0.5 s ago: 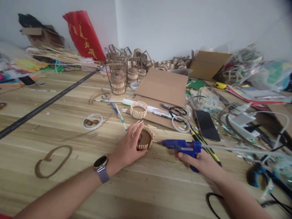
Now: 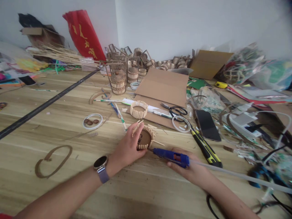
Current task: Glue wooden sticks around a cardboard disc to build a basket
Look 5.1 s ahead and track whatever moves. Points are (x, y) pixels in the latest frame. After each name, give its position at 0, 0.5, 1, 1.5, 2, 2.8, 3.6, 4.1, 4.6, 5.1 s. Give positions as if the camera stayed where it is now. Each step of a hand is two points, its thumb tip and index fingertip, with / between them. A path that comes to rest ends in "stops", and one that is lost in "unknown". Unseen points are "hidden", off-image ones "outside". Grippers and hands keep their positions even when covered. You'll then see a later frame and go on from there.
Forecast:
blue hot glue gun: (176, 158) (173, 158) (173, 157) (173, 157) (172, 158) (180, 133) stops
short wooden stick: (158, 143) (158, 143) (158, 143) (158, 143) (158, 143) (158, 143) (161, 134) (155, 141) (150, 145) hidden
right hand: (167, 161)/(173, 164) (165, 160)/(173, 165) (164, 160)/(170, 164) (164, 161)/(169, 164) (164, 160)/(169, 163) (184, 140)/(184, 137) (168, 140)/(166, 142) (163, 138)/(157, 143) (151, 142)/(140, 133) (149, 143)/(138, 130)

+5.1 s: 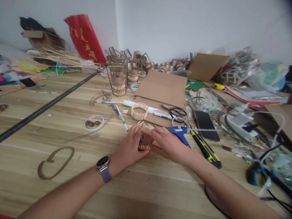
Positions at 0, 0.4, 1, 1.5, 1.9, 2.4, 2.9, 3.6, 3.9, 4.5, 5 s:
black smartphone: (207, 125) (207, 125) (207, 125) (207, 125) (207, 125) (207, 125) (207, 125) (207, 124) (215, 122) (227, 122) (221, 124)
left hand: (146, 148)/(146, 125) (146, 148)/(145, 124) (146, 148)/(144, 125) (146, 148)/(144, 125) (148, 151)/(144, 124) (128, 135)/(134, 122) (126, 127)/(129, 133) (130, 129)/(130, 130) (130, 128)/(130, 130) (130, 130)/(131, 131) (131, 130)/(131, 132)
right hand: (150, 143)/(139, 131) (149, 144)/(139, 136) (151, 145)/(141, 140) (151, 146)/(144, 144) (149, 148)/(142, 143) (183, 126)/(180, 128) (235, 114)/(232, 124) (201, 125)/(207, 126) (218, 121)/(215, 124) (237, 120)/(222, 113) (235, 121)/(218, 115)

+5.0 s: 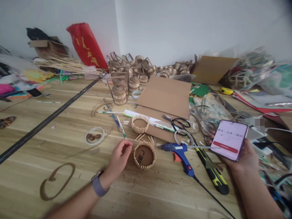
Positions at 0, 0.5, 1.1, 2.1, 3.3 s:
black smartphone: (229, 140) (213, 138) (209, 138) stops
left hand: (131, 146)/(132, 146) (131, 147)/(130, 147) (127, 146)/(125, 147) (130, 144)/(129, 144) (132, 145)/(130, 146)
right hand: (245, 137)/(226, 128) (227, 133)/(212, 134) (236, 136)/(222, 137) (238, 141)/(220, 141) (230, 137)/(215, 133)

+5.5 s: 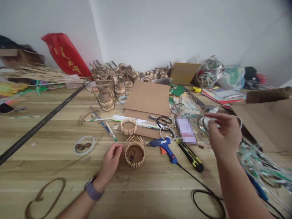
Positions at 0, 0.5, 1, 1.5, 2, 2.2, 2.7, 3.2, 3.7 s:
stick basket with black writing on its base: (135, 155) (134, 155) (140, 164) stops
stick basket with plain cardboard base: (129, 127) (129, 127) (129, 127) (128, 127) (128, 130) (120, 141) (117, 159) stops
blue hot glue gun: (164, 145) (164, 145) (164, 145) (164, 145) (164, 145) (164, 145) (164, 146) (188, 146) (236, 167)
left hand: (121, 147)/(122, 148) (120, 147)/(122, 147) (119, 147)/(121, 146) (127, 135)/(127, 128) (127, 133)/(128, 134) (120, 148)/(121, 149) (118, 171)/(120, 166) (128, 172)/(133, 167) (127, 172)/(132, 169)
right hand: (210, 119)/(206, 115) (133, 172)/(132, 163) (140, 177)/(139, 176) (144, 176)/(139, 170) (144, 179)/(141, 172) (152, 169)/(149, 165) (168, 154)/(169, 153) (194, 161)/(195, 158) (233, 175)/(237, 186)

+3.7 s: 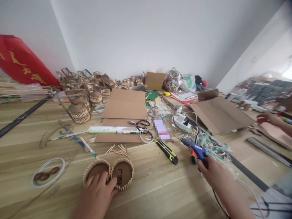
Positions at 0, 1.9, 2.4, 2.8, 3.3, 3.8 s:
stick basket with black writing on its base: (122, 174) (126, 134) stops
stick basket with plain cardboard base: (97, 175) (108, 137) stops
blue hot glue gun: (198, 151) (188, 156) stops
thin brown cardboard strip: hidden hidden (158, 111) (169, 109) (120, 181) (129, 157)
right hand: (198, 159)/(201, 167) (157, 113)/(159, 111) (161, 109)/(162, 107) (172, 94)/(172, 98) (131, 162)/(131, 163) (142, 147)/(141, 147)

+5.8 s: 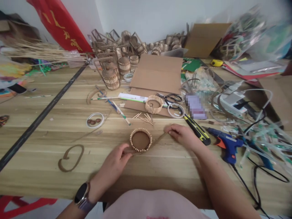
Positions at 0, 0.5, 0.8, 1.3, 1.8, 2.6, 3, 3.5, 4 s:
stick basket with plain cardboard base: (141, 141) (141, 141) (141, 141) (141, 139) (142, 141) (143, 164) (143, 163) (143, 164) (145, 141)
thin brown cardboard strip: (153, 145) (145, 152) (142, 150) (143, 150) (144, 152) hidden hidden hidden (161, 155)
left hand: (127, 154)/(129, 146) (123, 141)/(125, 145) (126, 136)/(130, 137) (128, 137)/(137, 132) (133, 137)/(139, 133) (135, 155)/(141, 140) (136, 156)/(142, 142) (135, 149)/(138, 143) (128, 158)/(133, 159)
right hand: (170, 133)/(166, 133) (164, 130)/(161, 131) (154, 125)/(150, 127) (146, 127)/(141, 130) (143, 128)/(139, 132) (146, 153)/(140, 142) (146, 154)/(140, 142) (147, 157)/(139, 147) (151, 131)/(149, 132)

